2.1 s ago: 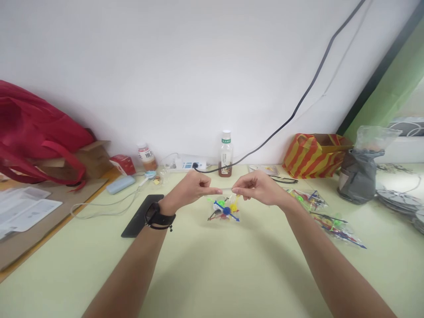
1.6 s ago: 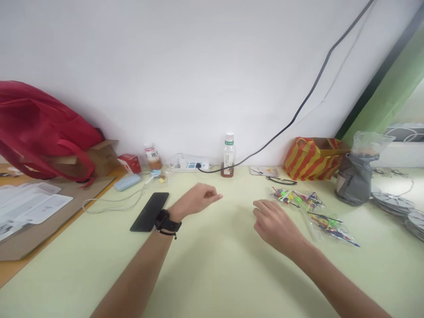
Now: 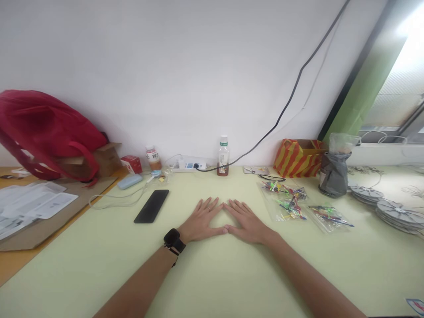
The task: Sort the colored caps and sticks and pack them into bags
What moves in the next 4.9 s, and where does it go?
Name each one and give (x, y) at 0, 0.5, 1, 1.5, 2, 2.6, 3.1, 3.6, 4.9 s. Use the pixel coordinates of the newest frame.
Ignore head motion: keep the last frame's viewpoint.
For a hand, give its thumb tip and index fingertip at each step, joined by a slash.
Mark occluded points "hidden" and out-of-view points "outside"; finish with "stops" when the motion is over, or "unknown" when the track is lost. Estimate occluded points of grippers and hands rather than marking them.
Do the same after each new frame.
clear zip bag: (272, 186) (272, 186) (272, 186) (272, 186) (272, 186) (272, 186) (224, 205) (227, 203) (250, 184)
yellow cap: hidden hidden hidden hidden hidden hidden hidden (230, 199) (214, 199)
left hand: (227, 232)/(226, 204) (228, 231)/(230, 204) (229, 231)/(231, 206) (230, 233)/(231, 207) (229, 234)/(230, 207) (226, 224)/(229, 208) (223, 215)/(219, 198) (222, 217)/(218, 194) (211, 203)/(212, 199)

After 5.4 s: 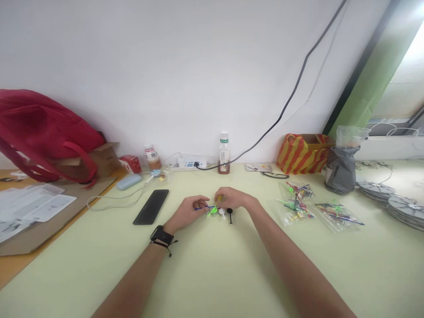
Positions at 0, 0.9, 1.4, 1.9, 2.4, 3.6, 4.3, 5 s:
blue cap: (201, 206) (203, 193) (204, 199) (203, 199) hidden (203, 199) stops
blue stick: (207, 207) (201, 187) (210, 184) (212, 193) hidden (217, 196) stops
green cap: (213, 211) (213, 211) (213, 211) (213, 210) (207, 199) stops
green stick: (210, 213) (210, 213) (210, 213) (208, 209) (209, 194) (215, 197) stops
yellow cap: hidden hidden hidden hidden hidden (237, 202) (217, 188) (205, 206)
yellow stick: hidden hidden hidden hidden hidden (236, 193) (218, 183) (213, 187)
left hand: (210, 208)/(211, 202) (208, 197)/(201, 186) (205, 201)/(204, 201) (203, 201)/(206, 197) (209, 205)/(211, 201) (208, 209)/(213, 200) (207, 203)/(208, 193) (207, 209)/(204, 211)
right hand: (218, 208)/(215, 204) (207, 194)/(206, 191) (210, 196)/(208, 194) (219, 213)/(215, 212) (209, 204)/(209, 200) (241, 199)/(233, 200) (210, 195)/(218, 190) (214, 195)/(212, 194)

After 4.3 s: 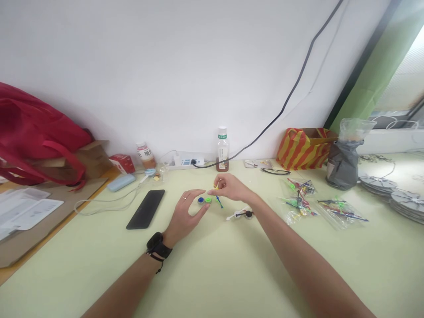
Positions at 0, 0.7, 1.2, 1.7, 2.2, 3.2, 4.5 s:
yellow cap: (217, 188) (204, 208) (200, 207) stops
yellow stick: (218, 185) (212, 189) (224, 204) (219, 210) stops
white cap: (238, 214) (238, 214) (238, 214) (235, 212) (215, 200) (208, 207) (209, 205)
white stick: (231, 217) (231, 217) (231, 217) (228, 214) (218, 206) (219, 201) (221, 206)
black cap: (248, 213) (248, 213) (248, 213) (248, 213) (248, 213) (248, 213) (225, 202)
black stick: (243, 214) (243, 214) (243, 214) (243, 214) (243, 214) (243, 214) (227, 203)
left hand: (206, 204)/(207, 193) (206, 211)/(203, 213) (202, 210)/(204, 204) (201, 203)/(203, 196) (209, 208)/(212, 199) (208, 209)/(212, 206) (204, 207)/(205, 192)
right hand: (209, 195)/(218, 189) (213, 195)/(211, 194) (226, 201)/(225, 201) (236, 214)/(235, 212) (216, 204)/(217, 201) (216, 201)/(217, 201) (225, 204)/(225, 202)

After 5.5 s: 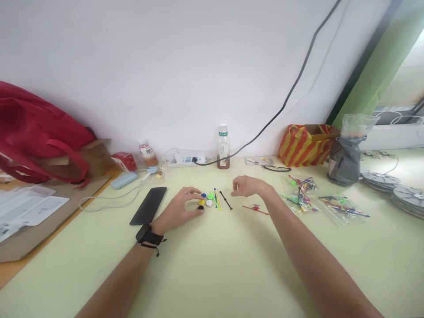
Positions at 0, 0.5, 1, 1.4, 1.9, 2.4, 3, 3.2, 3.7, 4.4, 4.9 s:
black stick: (226, 201) (226, 201) (226, 201) (226, 201) (226, 201) (220, 200) (216, 206) (217, 207) (216, 209) (214, 205) (214, 205)
red cap: (256, 208) (249, 192) (208, 195) (209, 199) (212, 215) (208, 209) stops
red stick: (255, 209) (250, 196) (208, 194) (210, 200) (230, 188) (216, 193) (218, 200) stops
left hand: (204, 211)/(207, 202) (211, 216)/(213, 192) (207, 200)/(209, 194) (207, 204)/(210, 200) (213, 215)/(216, 214) (210, 212)/(214, 194) (211, 212)/(211, 190) (209, 212)/(205, 189) (211, 218)/(205, 189) (213, 216)/(206, 186) (223, 205)/(223, 185)
right hand: (234, 200)/(237, 195) (249, 202)/(246, 199) (206, 197)/(208, 194) (209, 201)/(208, 199) (231, 194)/(229, 190) (215, 200)/(215, 195) (219, 199)/(217, 195) (220, 202)/(217, 197) (217, 203)/(215, 197) (227, 187)/(226, 186) (291, 186)/(295, 184)

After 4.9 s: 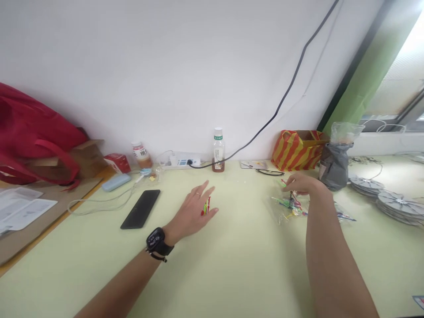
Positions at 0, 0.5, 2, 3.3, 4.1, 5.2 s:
clear zip bag: (289, 208) (286, 215) (251, 171) (244, 173) stops
white cap: hidden hidden hidden (218, 184) (216, 200) (216, 200)
white stick: hidden hidden hidden (219, 190) (234, 198) (234, 198)
black cap: hidden hidden (234, 199) (234, 199) (244, 208) (221, 187)
black stick: hidden hidden hidden (240, 206) (238, 205) (230, 173)
left hand: (216, 209)/(217, 189) (237, 203)/(234, 193) (232, 208)/(232, 201) (221, 190)/(218, 188) (212, 180)/(219, 182) (226, 190)/(224, 190)
right hand: (283, 191)/(287, 189) (287, 200)/(287, 195) (261, 165)/(260, 162) (219, 187)/(219, 186) (250, 213)/(247, 208) (230, 182)/(229, 183)

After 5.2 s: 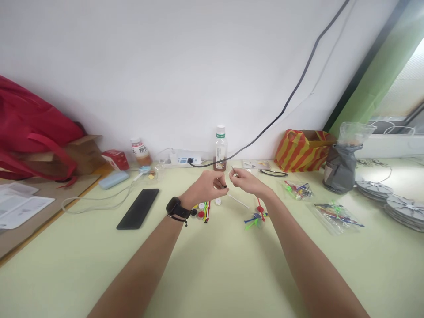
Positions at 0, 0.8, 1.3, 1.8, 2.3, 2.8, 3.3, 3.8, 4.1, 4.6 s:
black cap: (223, 187) (224, 202) stops
black stick: (233, 173) (239, 208) stops
red cap: (260, 209) (260, 210) (229, 180) (217, 198) (216, 210) stops
red stick: (260, 208) (264, 215) (227, 179) (230, 185) (237, 200) (234, 206) (232, 208) (231, 203) stops
blue cap with stick: (254, 217) (254, 217) (254, 217) (254, 217) (254, 217) (254, 217) (254, 217) (254, 217) (256, 218) (237, 184)
left hand: (229, 191)/(226, 191) (221, 204)/(223, 197) (234, 185)/(233, 181) (226, 207)/(222, 205) (215, 218)/(217, 214) (216, 214)/(216, 209) (218, 210)/(219, 202) (227, 204)/(225, 199) (227, 197)/(224, 196) (233, 188)/(232, 182)
right hand: (233, 183)/(231, 183) (262, 209)/(265, 208) (230, 181)/(230, 182) (232, 194)/(230, 191) (239, 206)/(236, 197) (235, 204)/(230, 199) (225, 204)/(222, 202) (252, 207)/(252, 206) (259, 216)/(257, 213) (237, 186)/(240, 185)

